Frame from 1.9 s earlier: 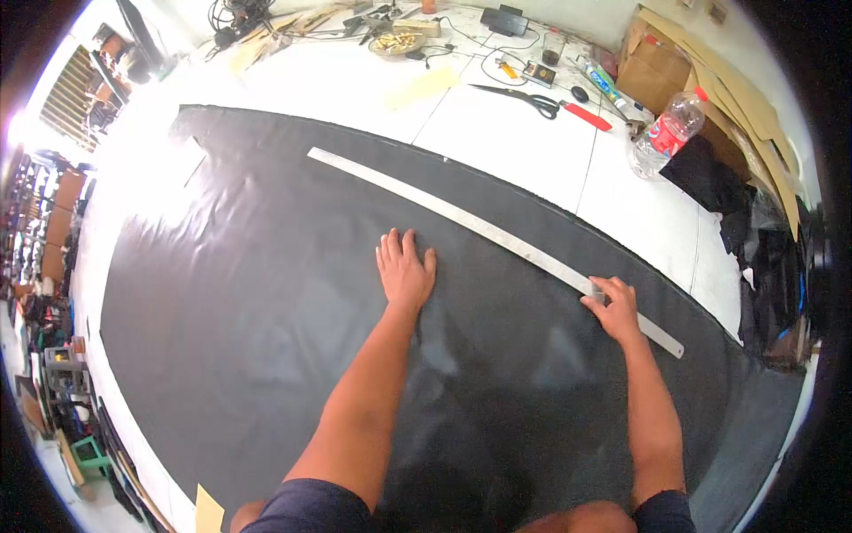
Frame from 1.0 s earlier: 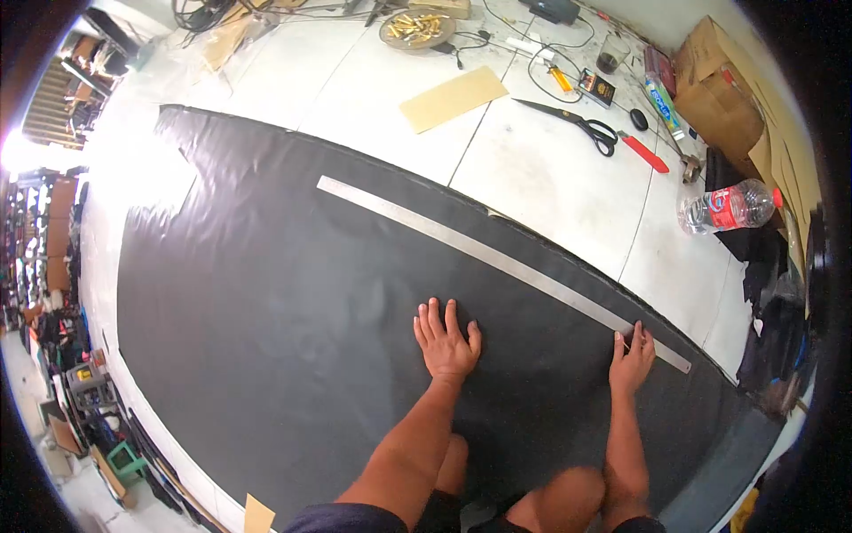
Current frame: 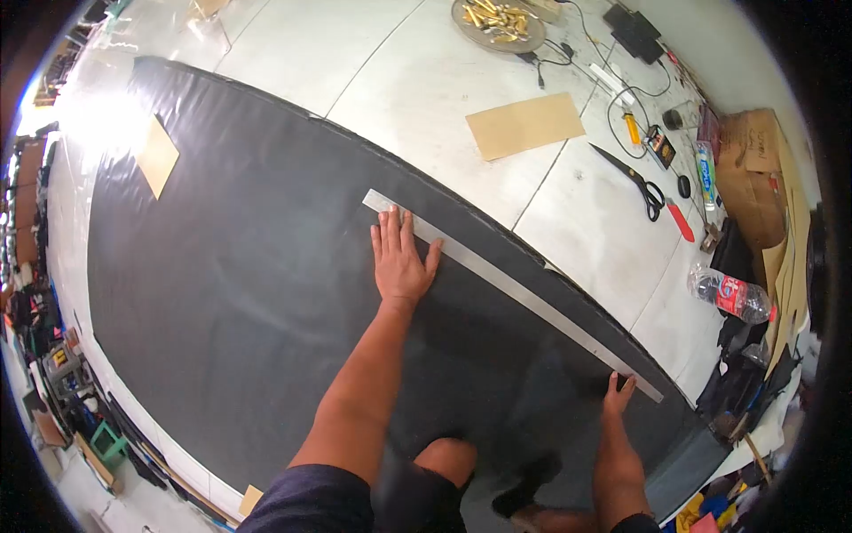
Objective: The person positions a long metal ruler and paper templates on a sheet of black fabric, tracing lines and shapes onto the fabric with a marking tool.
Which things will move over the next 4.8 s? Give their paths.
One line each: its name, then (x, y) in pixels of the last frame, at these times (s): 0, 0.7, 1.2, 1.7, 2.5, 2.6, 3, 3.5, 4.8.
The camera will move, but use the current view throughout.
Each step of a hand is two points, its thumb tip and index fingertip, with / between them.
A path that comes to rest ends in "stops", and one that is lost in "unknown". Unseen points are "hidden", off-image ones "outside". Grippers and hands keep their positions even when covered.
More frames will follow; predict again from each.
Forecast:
long metal ruler: (530, 301) (529, 299) (529, 299) (535, 308) (537, 305) (550, 313) (552, 316) (564, 322) (540, 302)
right hand: (614, 373)/(633, 372) (615, 372)/(633, 373) (614, 373)/(634, 374) (614, 373)/(633, 373) (621, 389)/(634, 374) (624, 386)/(636, 374) (628, 381)/(636, 376) (628, 380)/(636, 375) (637, 369)/(637, 362)

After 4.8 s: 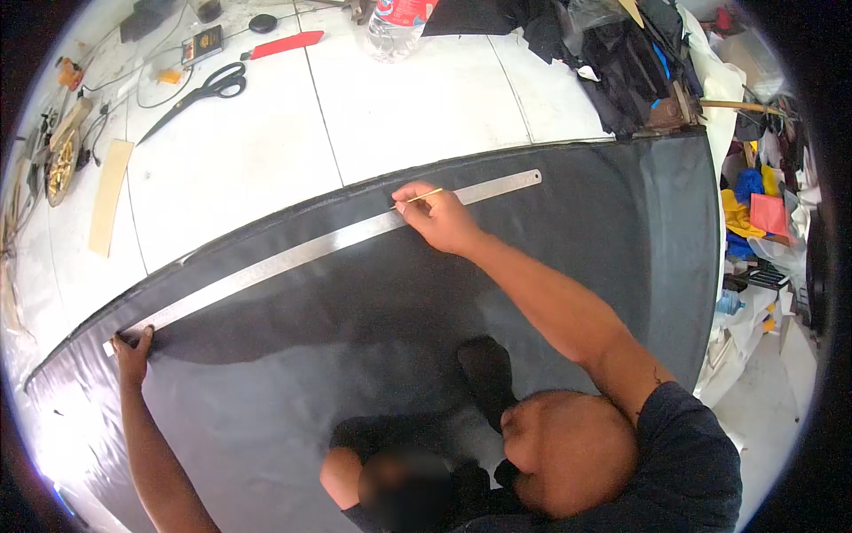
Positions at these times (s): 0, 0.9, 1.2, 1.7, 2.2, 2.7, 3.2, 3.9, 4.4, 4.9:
long metal ruler: (304, 253) (302, 251) (303, 251) (288, 258) (268, 253) (211, 243) (239, 243) (451, 456) (469, 472) (464, 453)
thin yellow marking tool: (419, 197) (413, 200) (422, 192) (428, 198) (433, 204) hidden hidden (445, 416) (440, 396) (457, 350)
left hand: (150, 330)/(115, 330) (149, 330)/(116, 331) (160, 334)/(122, 337) (375, 383)/(304, 370) (376, 388)/(310, 370) (354, 401)/(319, 394) outside (494, 507)/(494, 513) (485, 508)/(487, 518) (484, 507)/(484, 518)
right hand: (399, 204)/(396, 197) (394, 208)/(396, 203) (419, 193)/(413, 185) (417, 220)/(414, 197) (414, 217)/(413, 197) (416, 194)/(430, 173) (410, 194)/(426, 178) (459, 421)/(443, 410) (453, 401)/(438, 397) (460, 355)/(436, 357)

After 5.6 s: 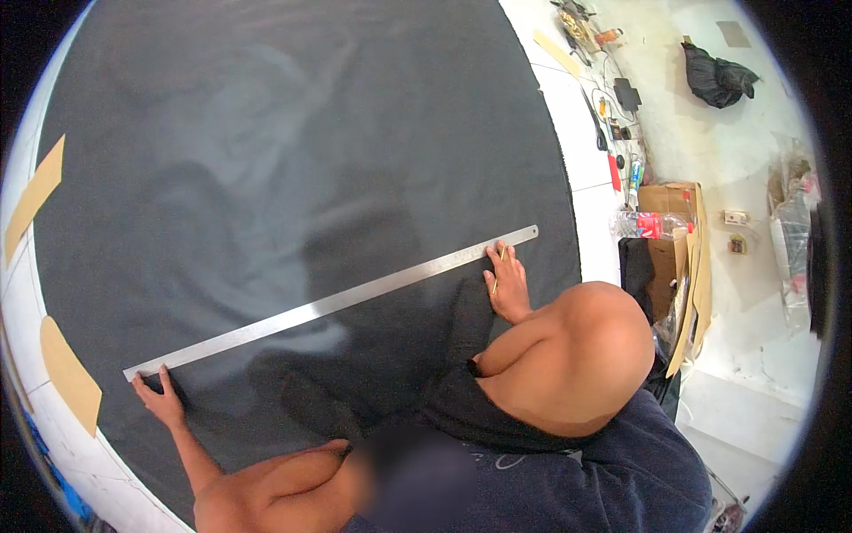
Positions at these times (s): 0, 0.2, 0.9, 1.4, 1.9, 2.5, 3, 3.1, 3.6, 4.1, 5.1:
long metal ruler: (325, 306) (320, 308) (294, 316) (292, 317) (292, 317) (316, 308) (298, 314) (284, 317) (226, 344) (198, 355) (324, 315)
thin yellow marking tool: (499, 270) (499, 258) (502, 257) (501, 256) (501, 258) (500, 266) (323, 308) (281, 317) (123, 348) (122, 363) (443, 259)
right hand: (487, 273)/(491, 248) (487, 275)/(490, 251) (491, 271)/(490, 247) (490, 270)/(490, 246) (490, 271)/(489, 247) (486, 275)/(489, 249) (480, 183)/(471, 171) (398, 148)/(392, 142) (120, 354)/(122, 345) (119, 367)/(120, 362) (426, 260)/(431, 258)

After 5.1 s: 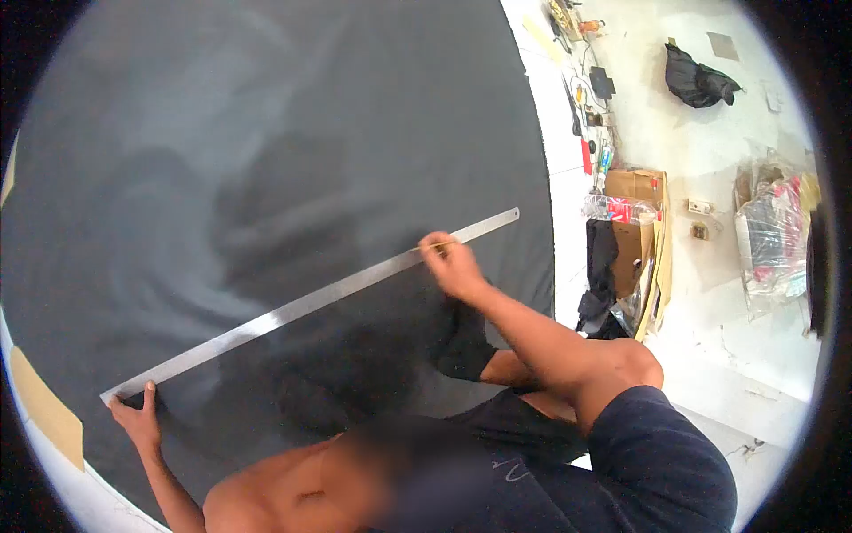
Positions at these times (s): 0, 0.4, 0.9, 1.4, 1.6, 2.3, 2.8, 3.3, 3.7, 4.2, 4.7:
long metal ruler: (304, 305) (295, 308) (298, 301) (305, 287) (337, 291) (431, 250) (420, 255) (404, 261) (407, 261) (422, 253) (424, 251)
thin yellow marking tool: (438, 245) (430, 252) (470, 237) (505, 225) (491, 249) (537, 218) stops
left hand: (146, 386)/(112, 395) (149, 386)/(114, 394) (150, 384)/(113, 397) (147, 383)/(105, 384) (147, 376)/(114, 383) (230, 345)/(191, 345) (235, 346)/(197, 342) (239, 345)/(188, 350) (235, 346)/(189, 348) (223, 347)/(181, 349) (223, 346)/(182, 348)
right hand: (422, 246)/(424, 244) (422, 252)/(426, 248) (199, 361)/(195, 351) (500, 233)/(499, 226) (487, 252)/(485, 234) (529, 216)/(535, 207) stops

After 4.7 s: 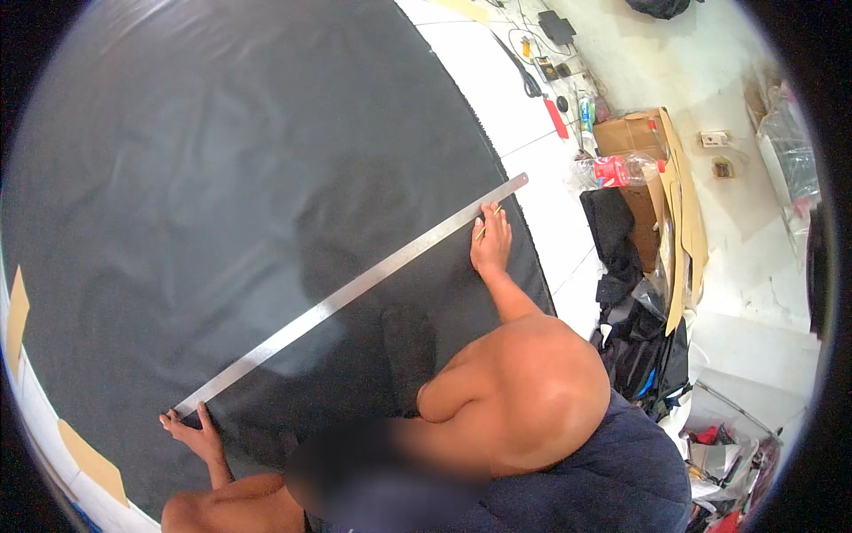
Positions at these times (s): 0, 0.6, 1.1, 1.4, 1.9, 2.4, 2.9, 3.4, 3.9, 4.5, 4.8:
long metal ruler: (339, 298) (331, 304) (322, 310) (332, 303) (325, 309) (317, 316) (330, 305) (332, 304) (334, 302) (299, 327) (300, 332)
thin yellow marking tool: (489, 221) (491, 218) (490, 219) (490, 218) (393, 258) (311, 314) (401, 250) (518, 180) (464, 205) (366, 254) (401, 253)
right hand: (478, 220)/(485, 204) (479, 220)/(485, 204) (478, 219)/(484, 204) (479, 219)/(484, 203) (369, 254)/(362, 247) (304, 322)/(297, 317) (390, 258)/(389, 255) (507, 178)/(506, 181) (428, 237)/(430, 233) (366, 275)/(357, 260) (395, 271)/(390, 252)

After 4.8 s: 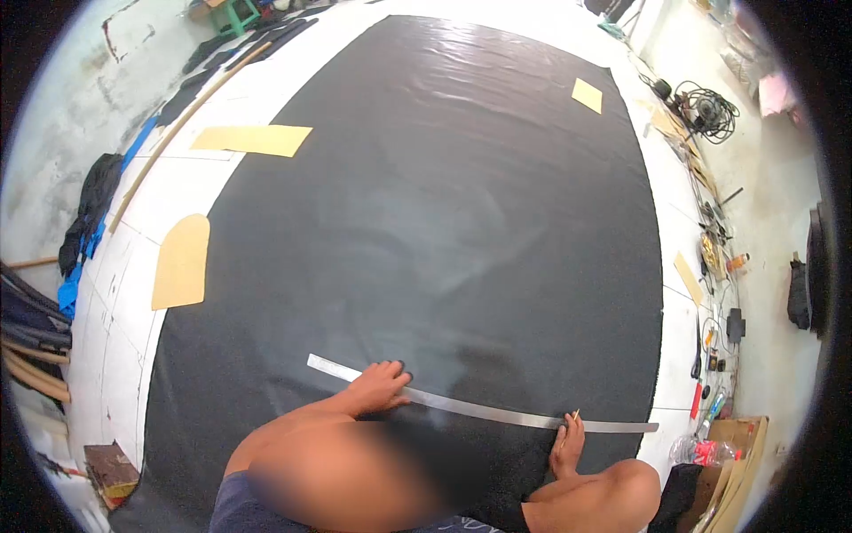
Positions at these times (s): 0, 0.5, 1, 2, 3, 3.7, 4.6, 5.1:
long metal ruler: (487, 413) (458, 416) (332, 252) (311, 232) (321, 245) (342, 233) (287, 168) (287, 168)
thin yellow marking tool: (574, 421) (615, 404) (601, 400) hidden hidden hidden (296, 115) (264, 64)
long tan paper strip template: (249, 139) (249, 139) (249, 139) (249, 139) (273, 148) (271, 153) (307, 252) (237, 197)
left hand: (406, 400)/(404, 381) (379, 422)/(361, 402) (290, 336)/(273, 344) (266, 304)/(250, 305) (265, 307)/(249, 307) (266, 314)/(251, 311) (262, 153)/(253, 165) (243, 94)/(233, 101)
right hand: (562, 429)/(568, 416) (610, 408)/(616, 394) (597, 397)/(600, 383) (579, 236)/(577, 235) (276, 131)/(287, 128) (268, 143)/(277, 125) (304, 115)/(292, 118) (259, 73)/(248, 74)

